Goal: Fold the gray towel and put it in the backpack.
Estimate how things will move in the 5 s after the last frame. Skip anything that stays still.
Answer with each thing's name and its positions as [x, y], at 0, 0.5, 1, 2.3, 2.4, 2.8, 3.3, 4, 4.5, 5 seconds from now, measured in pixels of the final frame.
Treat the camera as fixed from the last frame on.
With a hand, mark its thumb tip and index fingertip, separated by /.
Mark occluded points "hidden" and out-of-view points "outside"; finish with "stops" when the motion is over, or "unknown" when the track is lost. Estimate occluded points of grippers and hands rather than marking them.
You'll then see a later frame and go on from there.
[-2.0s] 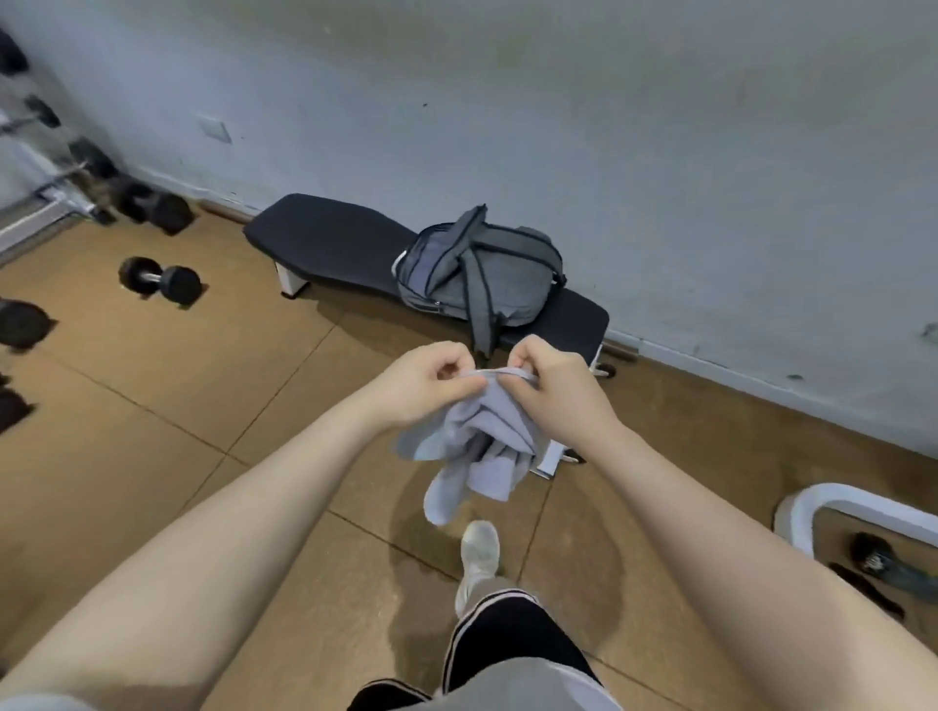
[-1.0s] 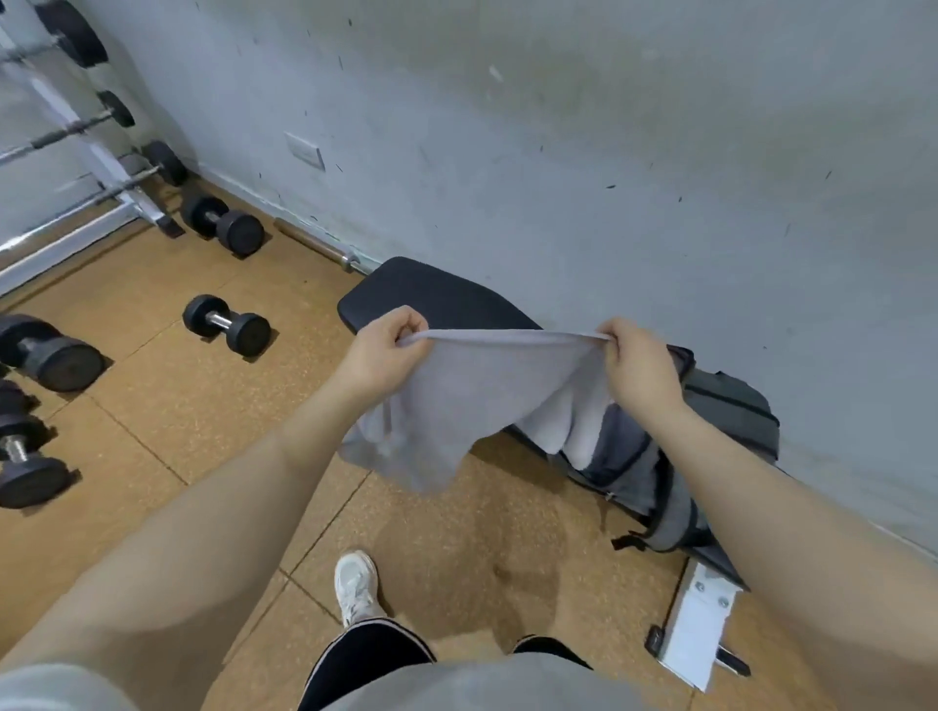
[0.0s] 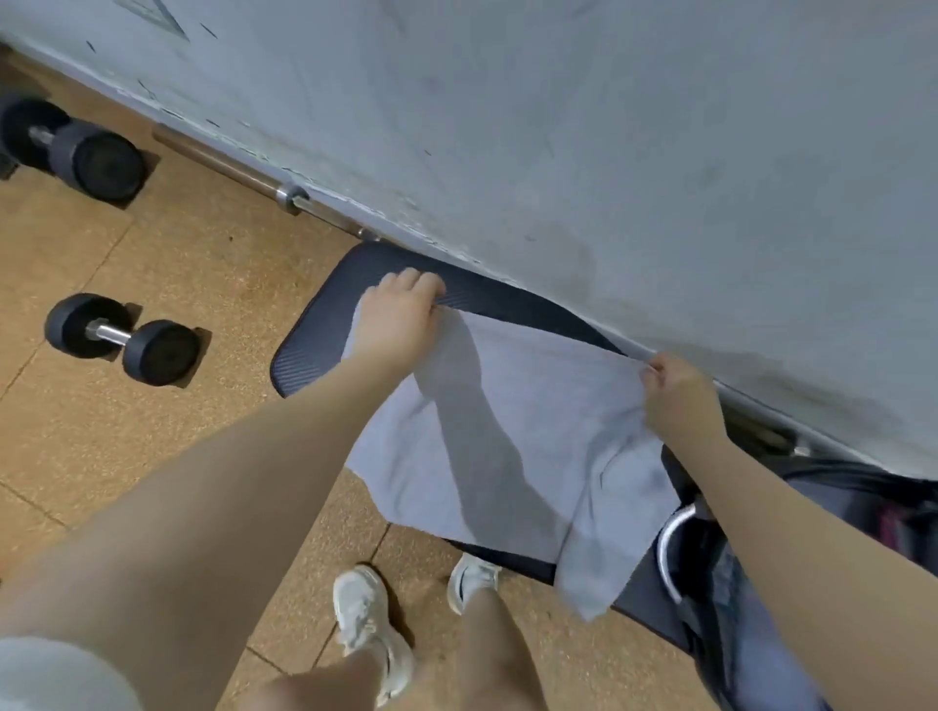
gray towel: [513, 437] [484, 435] [444, 423] [414, 359] [414, 359] [424, 361] [481, 384] [474, 402] [401, 385] [366, 373]
left hand: [427, 297]/[435, 282] [335, 387]/[321, 368] [314, 369]/[302, 374] [401, 413]/[411, 399] [451, 451]/[459, 445] [511, 580]/[512, 514] [619, 539]/[622, 517] [412, 420]/[414, 429] [288, 341]/[285, 332] [273, 329]/[259, 332]
right hand: [648, 368]/[645, 372] [429, 330]/[426, 323] [387, 287]/[387, 287] [553, 375]/[554, 366] [579, 403]/[581, 401] [547, 452]/[576, 422] [714, 422]/[710, 405] [517, 366]/[510, 362] [334, 288]/[323, 283] [305, 294]/[311, 296]

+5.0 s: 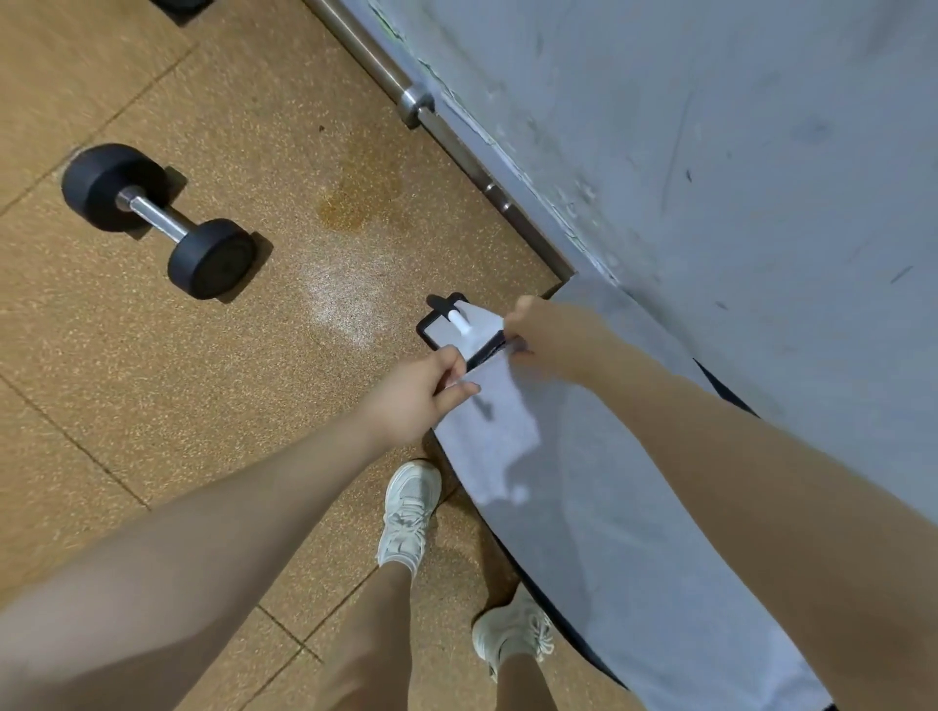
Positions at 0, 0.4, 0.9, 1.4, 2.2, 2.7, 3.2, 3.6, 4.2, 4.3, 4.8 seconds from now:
gray towel: [608, 506] [605, 487] [693, 593] [713, 602] [682, 577] [723, 603] [716, 540] [700, 533] [726, 574] [727, 581] [719, 577]
left hand: [476, 383]/[457, 380] [417, 344]/[395, 351] [581, 502]/[564, 514] outside [719, 448]/[741, 428] [750, 447]/[737, 434] [752, 378]/[767, 337] [622, 555]/[626, 497] [585, 532]/[569, 549] [583, 531]/[565, 542] [563, 544]/[548, 538]
right hand: [516, 338]/[513, 334] [641, 248]/[624, 243] [757, 394]/[747, 428] [836, 620]/[839, 582] [824, 601]/[812, 589] [864, 616]/[884, 625] [892, 561]/[899, 546] [740, 655]/[754, 650] [720, 692]/[726, 697] [721, 693]/[731, 710] [703, 690]/[708, 687]

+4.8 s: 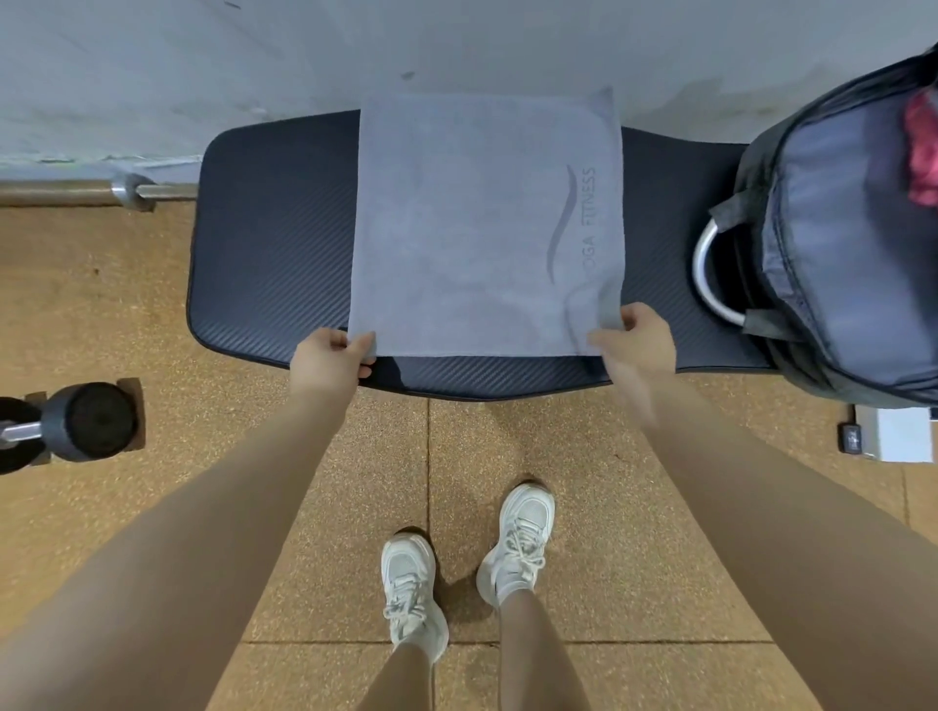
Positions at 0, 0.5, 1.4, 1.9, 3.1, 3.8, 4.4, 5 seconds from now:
gray towel: [488, 227] [487, 267] [491, 281] [494, 280] [468, 241] [490, 246] [466, 240] [438, 238]
left hand: [365, 329]/[361, 339] [432, 334]/[419, 278] [376, 390]/[388, 378] [359, 322]/[369, 343] [383, 188]/[370, 154] [460, 270]/[433, 192] [556, 282]/[563, 208] [358, 243]/[336, 224]
right hand: [597, 329]/[599, 324] [526, 335]/[538, 293] [602, 394]/[596, 386] [641, 308]/[640, 321] [566, 179]/[587, 155] [608, 225]/[634, 190] [578, 229]/[582, 208] [456, 232]/[461, 210]

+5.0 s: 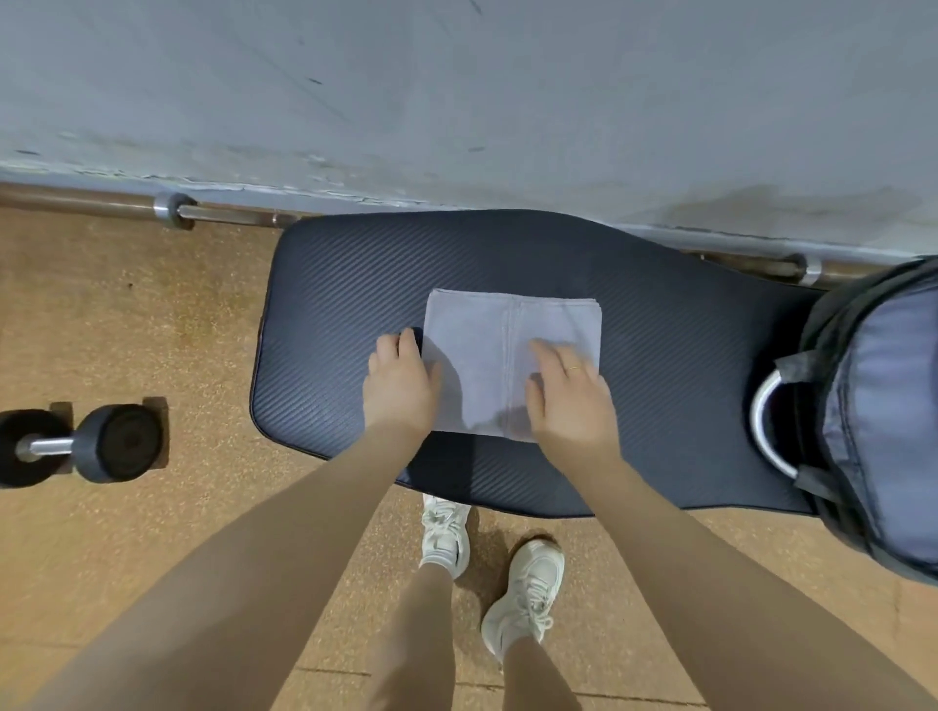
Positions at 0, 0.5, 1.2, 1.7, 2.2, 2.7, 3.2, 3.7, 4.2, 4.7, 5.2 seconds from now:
gray towel: [509, 364] [514, 360] [558, 355] [556, 365] [615, 398] outside outside outside outside outside outside
dark gray backpack: [879, 418] [879, 418] [879, 418] [879, 418] [879, 418] [879, 418] outside outside outside outside outside
left hand: [429, 357]/[405, 329] [464, 362]/[444, 369] [573, 386]/[569, 374] [576, 418]/[571, 309] [579, 397]/[586, 331] outside outside outside outside outside/[909, 435] outside
right hand: [532, 372]/[534, 338] [507, 395]/[526, 329] [576, 366]/[581, 357] [562, 404]/[584, 351] [645, 397]/[660, 396] outside outside outside outside outside outside

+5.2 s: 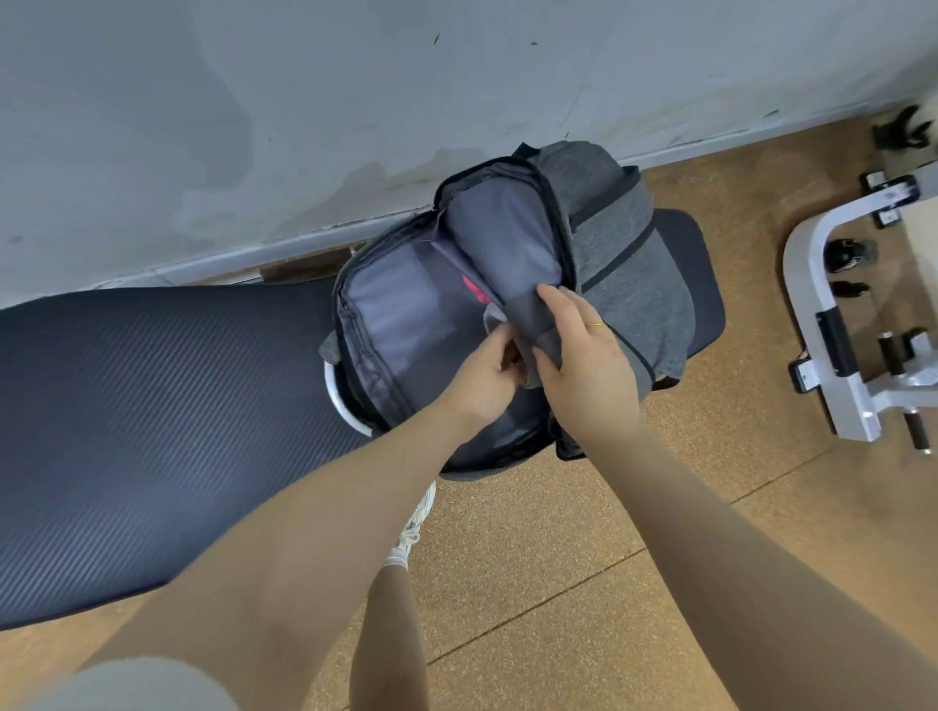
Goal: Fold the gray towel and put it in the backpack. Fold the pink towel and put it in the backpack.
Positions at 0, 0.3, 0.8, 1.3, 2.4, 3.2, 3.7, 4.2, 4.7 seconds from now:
left hand: [519, 363]/[542, 339] [367, 357]/[382, 334] [526, 344]/[567, 330] outside outside outside outside outside outside
right hand: [538, 342]/[542, 279] [486, 391]/[499, 318] [712, 355]/[682, 284] outside outside outside outside outside unknown

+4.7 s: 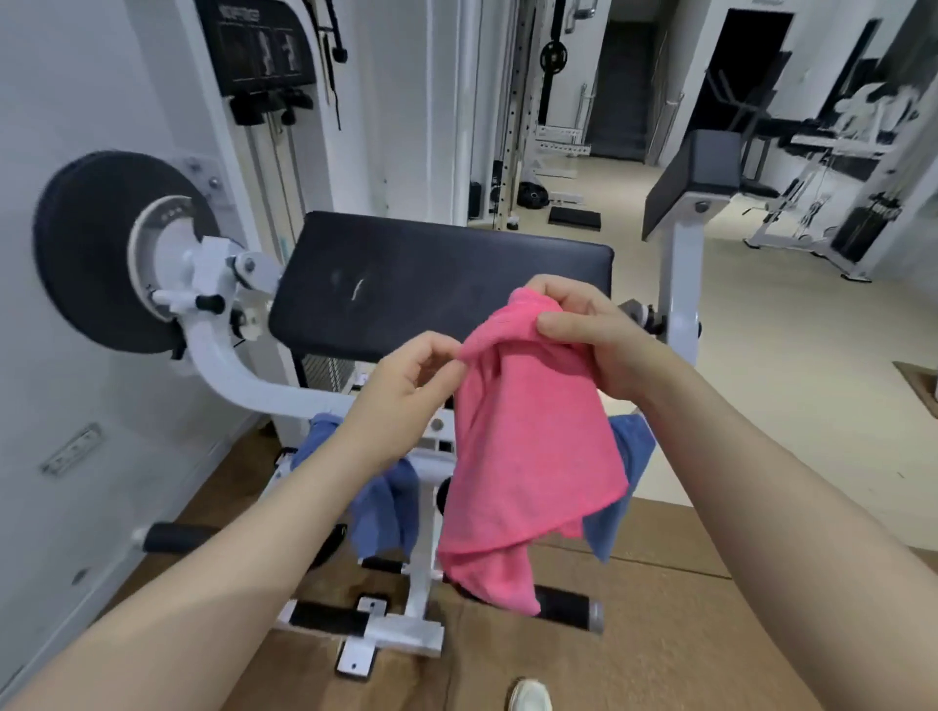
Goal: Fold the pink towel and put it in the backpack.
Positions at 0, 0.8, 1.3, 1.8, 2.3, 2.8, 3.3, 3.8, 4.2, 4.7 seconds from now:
pink towel: [525, 447] outside hidden hidden hidden hidden hidden hidden hidden hidden
left hand: [469, 360]/[474, 362] outside unknown
right hand: [536, 325]/[522, 318] outside unknown

